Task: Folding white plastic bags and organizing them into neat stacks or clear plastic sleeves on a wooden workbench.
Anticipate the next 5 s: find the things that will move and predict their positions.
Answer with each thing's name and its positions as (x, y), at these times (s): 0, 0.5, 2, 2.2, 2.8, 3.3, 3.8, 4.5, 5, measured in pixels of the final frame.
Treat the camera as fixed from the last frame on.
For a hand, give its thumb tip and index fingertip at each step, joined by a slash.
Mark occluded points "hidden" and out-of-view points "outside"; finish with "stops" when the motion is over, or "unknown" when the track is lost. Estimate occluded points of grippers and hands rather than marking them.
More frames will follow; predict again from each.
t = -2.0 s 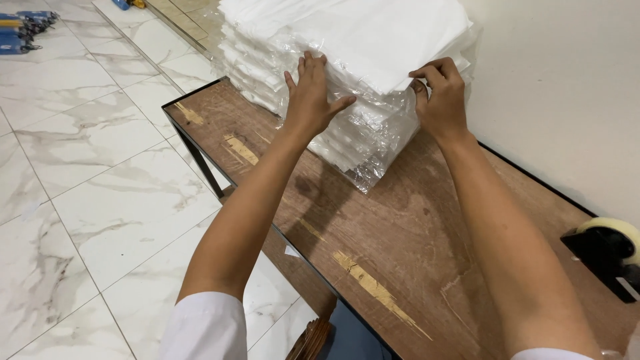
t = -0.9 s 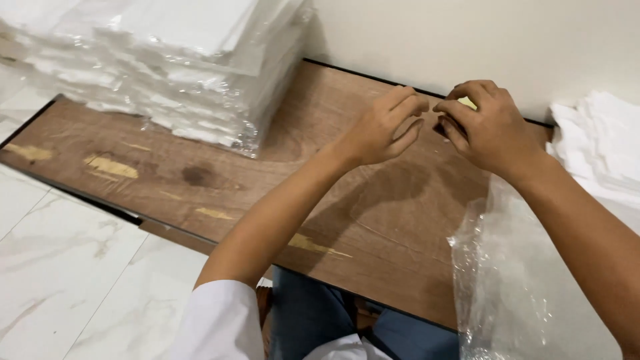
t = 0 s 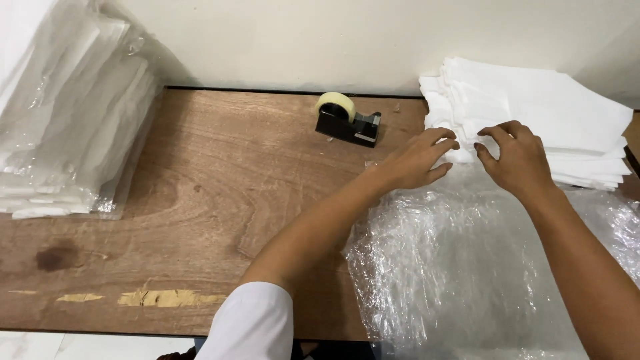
black tape dispenser with tape roll: (346, 120) (346, 120) (346, 120) (346, 120) (346, 118) (371, 105) stops
white folded bag: (535, 105) (531, 109) (283, 181) (279, 177) (291, 177) (307, 158) (296, 145) (293, 135) (295, 140)
left hand: (449, 166)/(457, 148) (450, 169)/(458, 145) (218, 182)/(213, 166) (211, 167)/(199, 148) (217, 162)/(218, 140) (238, 139)/(238, 119) (223, 135)/(215, 113) (220, 136)/(221, 125) (229, 138)/(232, 127)
right hand: (480, 147)/(482, 134) (482, 144)/(480, 136) (325, 209)/(326, 186) (319, 208)/(322, 186) (347, 136)/(370, 94) (362, 125)/(388, 92) (329, 188)/(332, 159) stops

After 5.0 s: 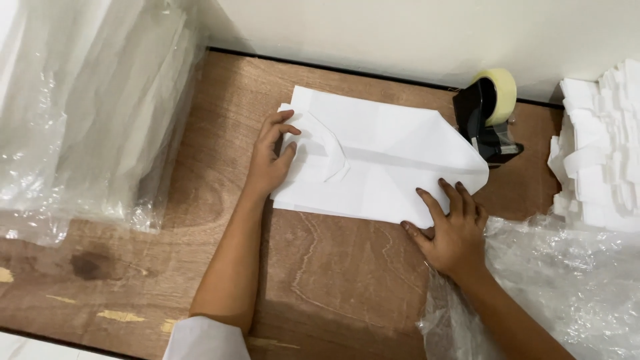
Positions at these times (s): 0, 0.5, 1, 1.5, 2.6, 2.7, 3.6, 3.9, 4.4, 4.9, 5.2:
white folded bag: outside outside outside outside outside outside outside outside (543, 118) (392, 149) (395, 149)
left hand: (292, 145)/(298, 134) (311, 152)/(312, 143) (316, 150)/(313, 143) (323, 155)/(316, 149) (330, 185)/(324, 155) (329, 184)/(324, 156) (329, 182)/(319, 160) (326, 187)/(311, 163) (310, 178)/(305, 152) (256, 127)/(282, 115) (288, 142)/(286, 118)
right hand: (406, 225)/(420, 189) (408, 228)/(423, 193) (408, 228)/(422, 192) (424, 220)/(427, 195) (605, 185)/(632, 169) (623, 193)/outside outside outside (541, 187)/(558, 179) (320, 224)/(314, 186) (370, 209)/(365, 188)

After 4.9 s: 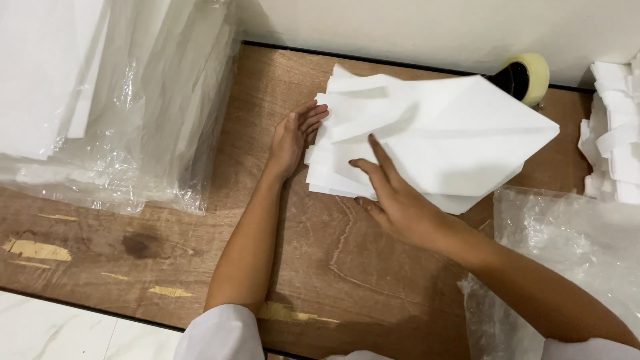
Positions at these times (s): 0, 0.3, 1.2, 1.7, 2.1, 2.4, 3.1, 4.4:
white folded bag: (432, 130) (427, 134) (416, 144) (414, 150) (413, 155) (413, 155) (413, 155) hidden
white folded bag: hidden hidden outside outside outside outside outside (435, 145)
left hand: (295, 113)/(317, 103) (325, 129)/(321, 106) (322, 122)/(317, 109) (339, 140)/(339, 121) (341, 143)/(343, 130) (343, 146)/(344, 134) (344, 147)/(345, 135) (312, 115)/(319, 103)
right hand: (364, 200)/(358, 165) (405, 190)/(398, 171) (418, 210)/(400, 189) (421, 215)/(402, 192) (574, 180)/(589, 155) outside outside (353, 164)/(357, 153)

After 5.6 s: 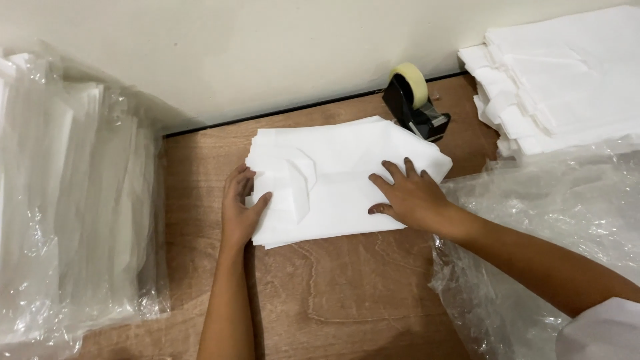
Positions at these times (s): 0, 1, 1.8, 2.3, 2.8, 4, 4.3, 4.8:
white folded bag: (570, 72) (597, 69) (582, 36) (411, 97) (363, 159) (348, 176) (345, 179) (337, 179)
right hand: (373, 206)/(374, 178) (544, 122)/(558, 113) outside (458, 147)/(425, 142) (292, 209)/(279, 205) (347, 210)/(339, 182) (366, 189)/(361, 170) (515, 124)/(521, 110)

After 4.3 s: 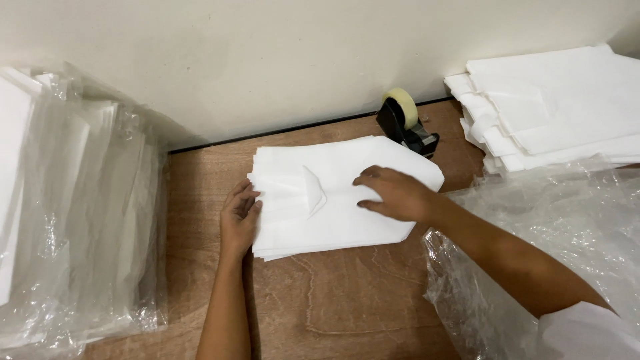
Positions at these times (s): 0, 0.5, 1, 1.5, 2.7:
white folded bag: (555, 98) (555, 98) (584, 92) (587, 91) (343, 154)
right hand: (363, 202)/(358, 185) (498, 143)/(504, 131) (525, 153)/(537, 140) (553, 132)/(551, 123) (366, 169)/(370, 153)

